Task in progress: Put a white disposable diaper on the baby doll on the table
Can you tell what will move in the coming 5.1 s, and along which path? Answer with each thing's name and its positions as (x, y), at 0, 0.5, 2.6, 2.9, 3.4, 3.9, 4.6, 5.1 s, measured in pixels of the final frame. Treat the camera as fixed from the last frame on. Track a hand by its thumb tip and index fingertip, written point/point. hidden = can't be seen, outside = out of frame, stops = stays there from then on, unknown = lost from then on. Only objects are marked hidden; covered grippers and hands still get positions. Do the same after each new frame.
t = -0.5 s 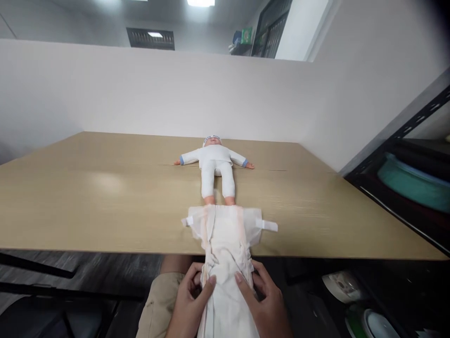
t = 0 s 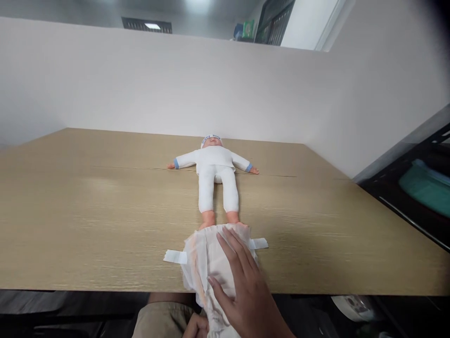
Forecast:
baby doll in white outfit: (216, 166) (216, 166) (202, 146) (209, 155) (213, 167) (211, 168) (209, 158) (209, 158)
white disposable diaper: (217, 272) (218, 276) hidden (215, 203) (214, 202) (214, 202) (215, 195) (214, 170)
right hand: (219, 274)/(219, 238) (216, 268)/(208, 236) unknown

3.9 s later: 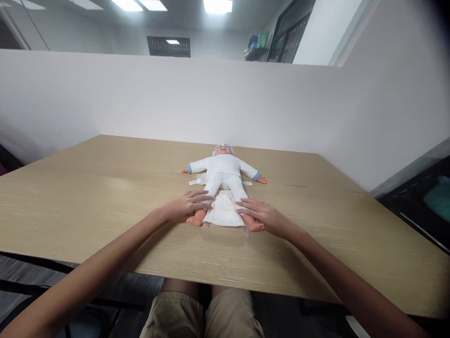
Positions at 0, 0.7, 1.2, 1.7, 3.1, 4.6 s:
white disposable diaper: (224, 207) (225, 200) (226, 178) (225, 192) (225, 196) (221, 193)
left hand: (192, 213)/(212, 208) (213, 211)/(213, 207) (219, 158)/(216, 166) (214, 173)/(214, 180) (245, 195)/(242, 177) (198, 180)/(189, 189)
right hand: (250, 217)/(237, 212) (243, 211)/(235, 209) (236, 163)/(234, 167) unknown

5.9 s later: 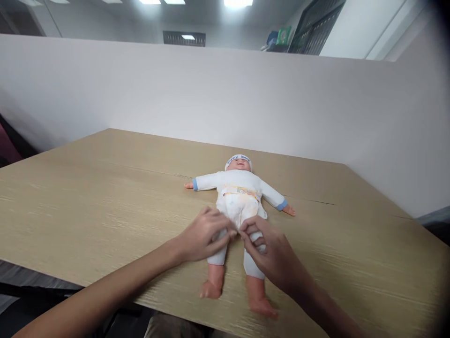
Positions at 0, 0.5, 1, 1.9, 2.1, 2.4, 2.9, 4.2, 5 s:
left hand: (233, 229)/(229, 231) (237, 228)/(223, 227) (234, 226)/(227, 226) (231, 223)/(223, 213) (233, 223)/(231, 221) (231, 215)/(230, 218) (235, 221)/(233, 218) (224, 217)/(220, 209) (218, 183)/(213, 178)
right hand: (244, 229)/(242, 229) (245, 230)/(251, 239) (242, 240)/(241, 233) (250, 229)/(252, 229) (247, 229)/(247, 231) (249, 225)/(249, 229) (247, 227)/(248, 231) (257, 246)/(259, 228) (260, 189)/(259, 186)

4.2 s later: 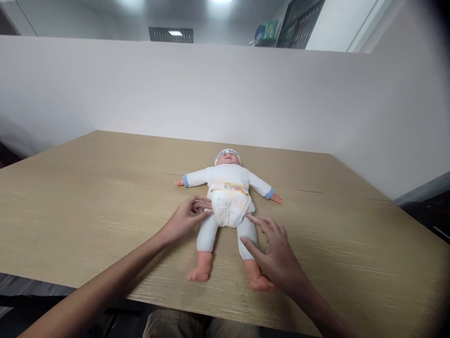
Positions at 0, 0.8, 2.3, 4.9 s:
baby doll in white outfit: (229, 189) (229, 189) outside outside
white disposable diaper: (230, 205) (230, 205) (230, 205) outside
left hand: (213, 210)/(210, 203) (209, 179)/(204, 174) outside unknown
right hand: (245, 235)/(247, 218) (249, 182)/(249, 179) outside/(230, 331) outside

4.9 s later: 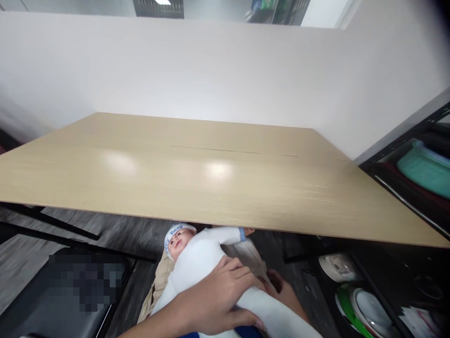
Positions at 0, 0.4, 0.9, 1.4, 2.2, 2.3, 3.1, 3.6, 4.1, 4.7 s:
baby doll in white outfit: (214, 282) (212, 284) (210, 279) (211, 280) (200, 292) (192, 296) (237, 227) (231, 219) (230, 201) (226, 159)
white disposable diaper: (246, 256) (235, 255) (237, 255) (239, 255) (234, 263) stops
left hand: (270, 330)/(268, 295) (265, 334)/(257, 303) (259, 310)/(257, 296) (258, 306)/(258, 296) (252, 318)/(259, 310) (249, 330)/(261, 319) (197, 213)/(196, 193) (199, 196)/(197, 189) (190, 188)/(184, 182) (197, 155)/(189, 150)
right hand: (260, 274)/(252, 273) (238, 246)/(249, 237) unknown

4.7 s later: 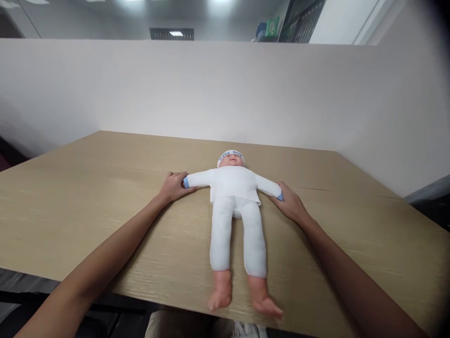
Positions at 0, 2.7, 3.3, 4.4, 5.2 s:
baby doll in white outfit: (235, 197) (234, 177) (234, 177) (234, 177) (231, 164)
white disposable diaper: (249, 330) outside (234, 309) (236, 291) (233, 269)

